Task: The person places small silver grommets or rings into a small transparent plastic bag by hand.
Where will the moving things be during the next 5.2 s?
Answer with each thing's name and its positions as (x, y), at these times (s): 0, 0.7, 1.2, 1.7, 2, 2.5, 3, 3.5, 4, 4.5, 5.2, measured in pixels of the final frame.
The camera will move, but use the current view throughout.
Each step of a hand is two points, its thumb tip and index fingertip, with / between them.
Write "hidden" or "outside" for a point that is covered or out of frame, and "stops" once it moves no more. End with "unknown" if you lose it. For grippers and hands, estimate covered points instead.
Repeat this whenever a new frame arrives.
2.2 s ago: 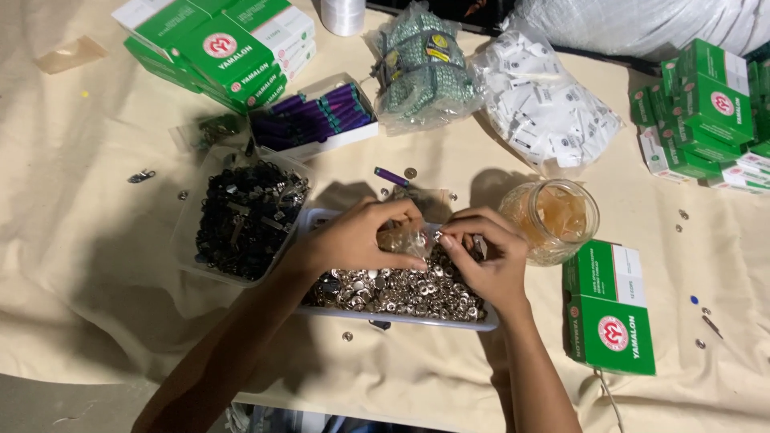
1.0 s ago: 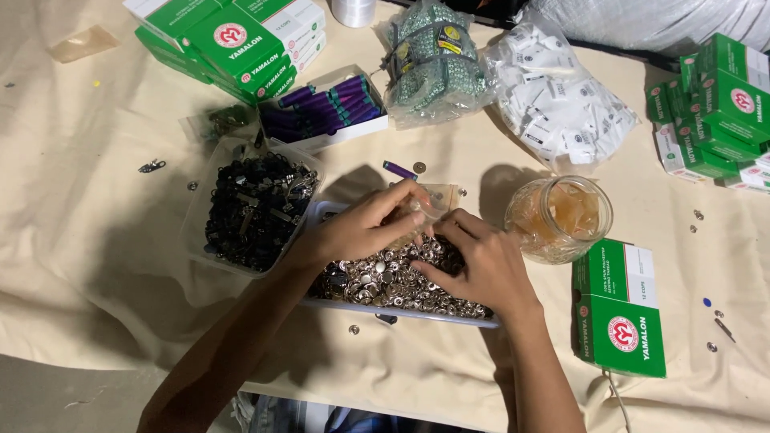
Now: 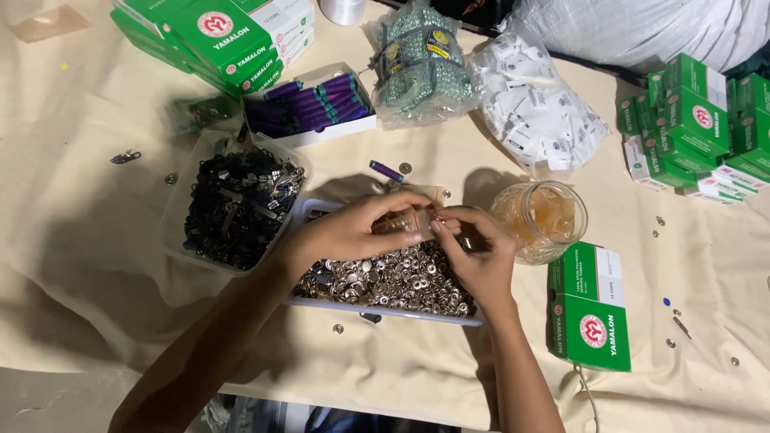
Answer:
small clear plastic bag full of grommets: (404, 225) (405, 234) (409, 233) (405, 228) (404, 225) (391, 218) (408, 208) (406, 218) (406, 221) (406, 221) (407, 230)
left hand: (422, 236)/(436, 206) (420, 257)/(431, 219) (418, 258)/(425, 226) (417, 250)/(422, 222) (416, 238)/(427, 223) (408, 216)/(421, 207) (414, 211)/(436, 181) (419, 247)/(434, 206) (416, 253)/(431, 206) (424, 256)/(439, 201) (419, 233)/(421, 226)
right hand: (434, 221)/(439, 212) (435, 230)/(437, 228) (437, 230)/(429, 225) (443, 232)/(437, 229) (441, 226)/(447, 254) (402, 253)/(417, 235) (415, 237)/(416, 227) (439, 225)/(440, 216) (438, 229)/(435, 219) (426, 238)/(428, 234) (431, 232)/(437, 216)

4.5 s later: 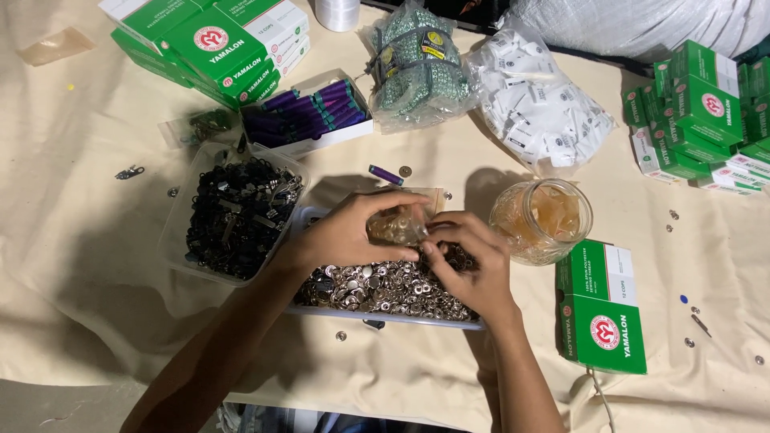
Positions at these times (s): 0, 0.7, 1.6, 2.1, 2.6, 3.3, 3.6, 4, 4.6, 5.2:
small clear plastic bag full of grommets: (398, 227) (400, 236) (386, 195) (399, 231) (401, 230) (405, 222) (414, 150) (397, 128) stops
small amber-tinted transparent plastic bag: hidden hidden hidden hidden hidden hidden hidden hidden (551, 192) (566, 199)
left hand: (420, 261)/(434, 205) (415, 238)/(417, 231) (405, 211)/(403, 181) (416, 248)/(418, 221) (416, 252)/(419, 222) (414, 235)/(419, 209) (385, 179)/(375, 145) (403, 227)/(403, 229) (408, 230)/(402, 231) (408, 231)/(409, 233)
right hand: (422, 243)/(424, 239) (428, 237)/(433, 220) (404, 249)/(401, 246) (441, 231)/(444, 225) (448, 233)/(444, 224) (417, 231)/(421, 218) (441, 139)/(439, 137) (412, 117)/(412, 114) (534, 184)/(541, 174) (589, 208)/(592, 193)

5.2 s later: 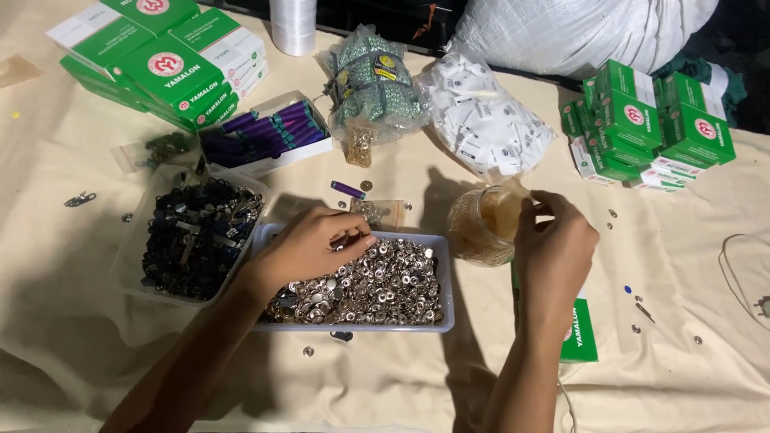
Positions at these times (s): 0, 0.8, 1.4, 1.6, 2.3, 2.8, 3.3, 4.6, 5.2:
small amber-tinted transparent plastic bag: (510, 202) (360, 205) (380, 202) (376, 207) (370, 209) (367, 220) (369, 225) (353, 235) (345, 200)
left hand: (368, 241)/(370, 243) (348, 205)/(342, 184) (345, 199)/(350, 188) (345, 209)/(351, 190) (339, 189)/(348, 188) (342, 194)/(349, 188) (344, 201)/(351, 196) (374, 251)/(382, 228) (336, 202)/(366, 186)
right hand: (530, 209)/(532, 196) (381, 234)/(378, 227) (420, 209)/(416, 205) (415, 213)/(409, 204) (424, 212)/(416, 209) (402, 222)/(395, 212) (395, 228)/(394, 229) (374, 251)/(385, 255) (356, 262)/(354, 248)

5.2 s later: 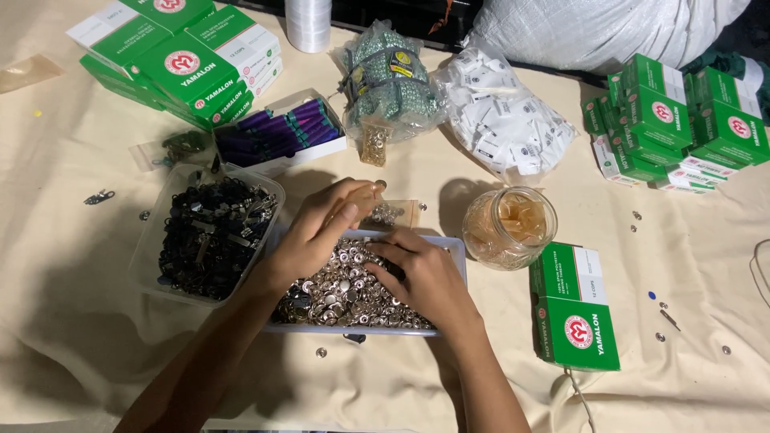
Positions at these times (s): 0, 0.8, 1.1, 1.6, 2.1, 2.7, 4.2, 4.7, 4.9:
small amber-tinted transparent plastic bag: (360, 202) (371, 233) (370, 236) (371, 236) (370, 237) (371, 231) (369, 235) (378, 221) (351, 201)
left hand: (351, 204)/(381, 188) (389, 258)/(401, 210) (390, 262)/(400, 213) (391, 262)/(400, 216) (390, 261)/(401, 214) (388, 246)/(400, 212) (390, 258)/(400, 213) (377, 232)/(398, 209) (332, 194)/(370, 177)
right hand: (370, 265)/(368, 251) (419, 229)/(416, 215) (404, 234)/(406, 224) (403, 234)/(406, 225) (407, 234)/(399, 224) (413, 232)/(408, 218) (404, 235)/(401, 226) (415, 232)/(415, 210) (370, 264)/(371, 241)

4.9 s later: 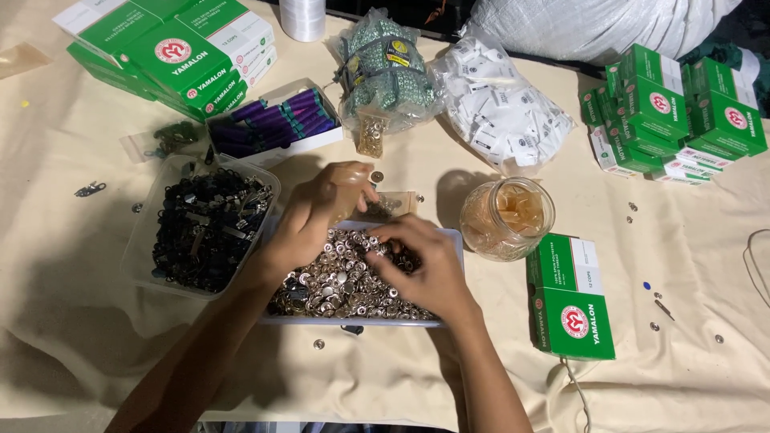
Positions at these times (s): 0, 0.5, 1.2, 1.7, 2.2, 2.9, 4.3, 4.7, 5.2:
small amber-tinted transparent plastic bag: (348, 191) (361, 196) (364, 198) (369, 222) (367, 223) (368, 227) (374, 238) (369, 226) (376, 221)
pinch of small silver grommets: hidden hidden (369, 239) (410, 217) (404, 216) (402, 222) hidden hidden hidden
left hand: (328, 184)/(367, 167) (361, 203)/(379, 181) (363, 206)/(383, 185) (381, 232)/(395, 201) (383, 238)/(394, 207) (386, 244)/(398, 209) (387, 255)/(400, 226) (382, 239)/(397, 215) (380, 228)/(399, 208)
right hand: (367, 255)/(368, 231) (352, 278)/(349, 253) (368, 247)/(363, 232) (408, 220)/(411, 209) (403, 220)/(404, 202) (400, 225)/(411, 215) (429, 229)/(431, 217) (411, 226)/(418, 204) (399, 230)/(399, 225)

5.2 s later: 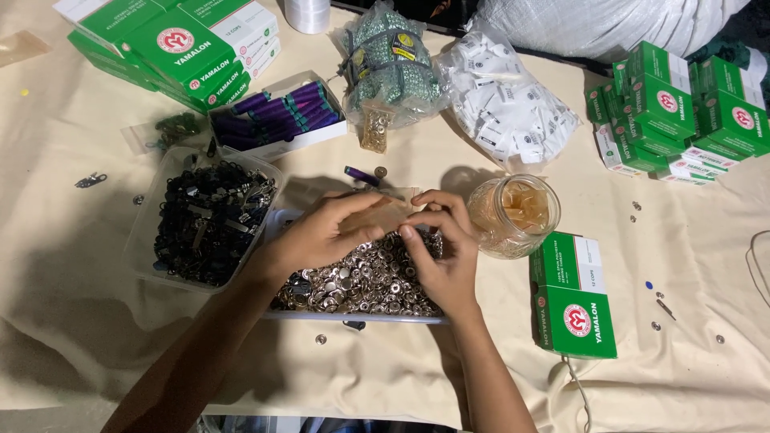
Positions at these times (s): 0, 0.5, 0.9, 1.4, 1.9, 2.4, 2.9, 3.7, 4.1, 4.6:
small amber-tinted transparent plastic bag: (380, 216) (352, 183) (359, 201) (364, 204) (364, 205) (370, 214) (371, 220) (373, 223) stops
pinch of small silver grommets: hidden hidden hidden hidden (383, 243) (413, 219) (413, 222) (408, 227) (420, 232) (419, 231)
left hand: (385, 224)/(404, 204) (366, 194)/(365, 159) (385, 229)/(377, 174) (386, 219)/(392, 180) (381, 227)/(380, 182) (386, 234)/(392, 193) (390, 245)/(400, 202) (392, 249)/(402, 204) (392, 257)/(403, 213) (392, 253)/(402, 211)
right hand: (403, 226)/(404, 221) (372, 272)/(367, 242) (374, 270)/(367, 255) (370, 265)/(361, 258) (380, 246)/(375, 234) (420, 223)/(414, 214) (412, 225)/(408, 213) (408, 227)/(407, 207) (409, 232)/(417, 221) (414, 232)/(419, 220)

